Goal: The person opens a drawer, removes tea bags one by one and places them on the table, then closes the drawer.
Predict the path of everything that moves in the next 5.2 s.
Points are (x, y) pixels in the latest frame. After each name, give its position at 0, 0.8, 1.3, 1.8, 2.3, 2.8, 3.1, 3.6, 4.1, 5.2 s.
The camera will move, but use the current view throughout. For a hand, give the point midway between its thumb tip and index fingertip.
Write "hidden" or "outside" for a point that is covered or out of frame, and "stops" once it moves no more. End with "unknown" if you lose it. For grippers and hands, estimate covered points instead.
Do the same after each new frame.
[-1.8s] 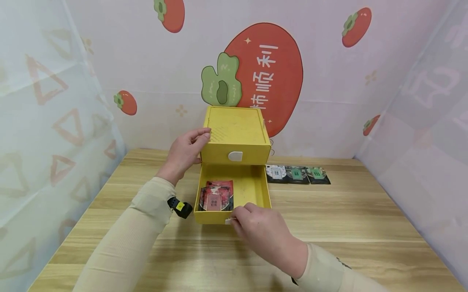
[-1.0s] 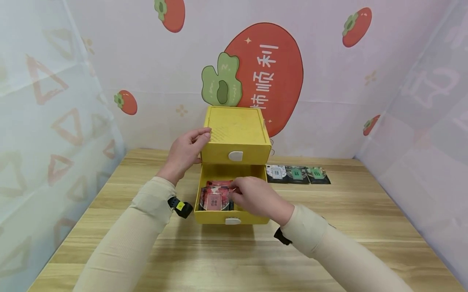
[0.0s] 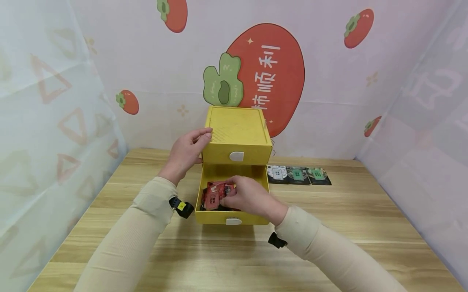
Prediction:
tea bag with pink label: (217, 198) (217, 196) (224, 191) (235, 184) (260, 177) (290, 168) (290, 176) (284, 184) (281, 193) (283, 194)
right hand: (219, 195) (219, 197) (229, 191) (242, 183) (267, 176) (296, 169) (296, 177) (290, 186) (286, 195) (288, 198)

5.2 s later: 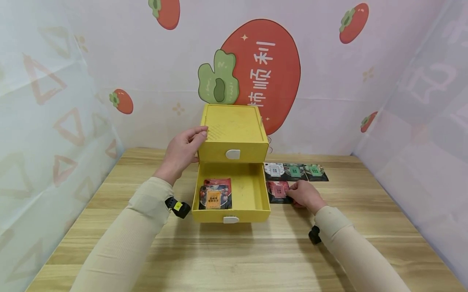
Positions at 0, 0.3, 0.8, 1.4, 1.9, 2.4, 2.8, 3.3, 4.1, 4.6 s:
right hand: (285, 196) (284, 196) (285, 195) (286, 191) (283, 173) (250, 180) (228, 184) (219, 188) (215, 191) (214, 193)

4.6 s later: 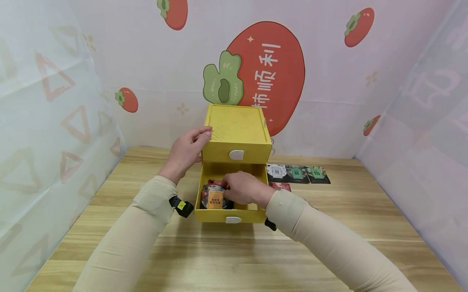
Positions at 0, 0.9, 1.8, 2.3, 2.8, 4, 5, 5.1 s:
tea bag with orange label: (216, 198) (216, 197) (226, 188) (237, 173) (265, 165) (308, 180) (307, 195) (308, 195)
right hand: (217, 193) (217, 198) (228, 185) (236, 168) (265, 157) (308, 175) (308, 192) (308, 192)

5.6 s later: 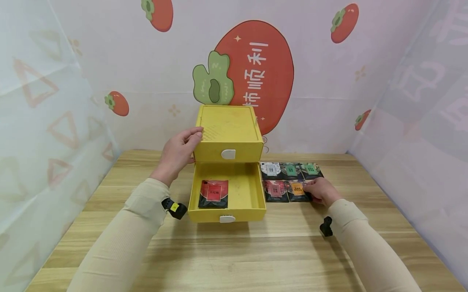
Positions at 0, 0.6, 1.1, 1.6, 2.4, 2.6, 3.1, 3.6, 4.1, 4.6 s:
right hand: (302, 190) (302, 190) (302, 190) (302, 175) (261, 174) (244, 179) (229, 194) (222, 200) (216, 199) (212, 199)

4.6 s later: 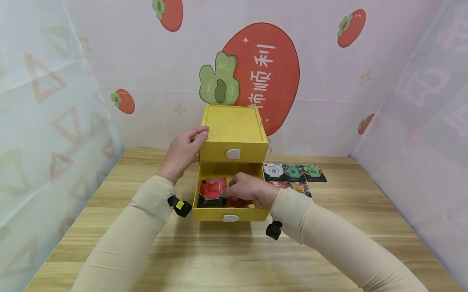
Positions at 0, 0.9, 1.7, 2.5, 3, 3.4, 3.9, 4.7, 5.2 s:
tea bag with red label: (213, 192) (212, 191) (220, 178) (244, 166) (268, 156) (296, 154) (315, 166) (327, 187) (325, 192)
right hand: (217, 198) (214, 199) (229, 186) (251, 174) (276, 162) (301, 157) (320, 166) (333, 189) (332, 196)

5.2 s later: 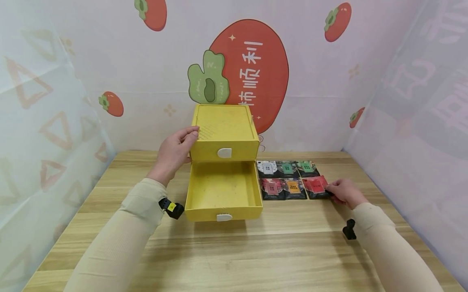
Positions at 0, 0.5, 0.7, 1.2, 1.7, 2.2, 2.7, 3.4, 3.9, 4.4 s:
right hand: (325, 191) (324, 194) (324, 194) (324, 194) (324, 193) (323, 187) (300, 167) (260, 176) (229, 211) (222, 219)

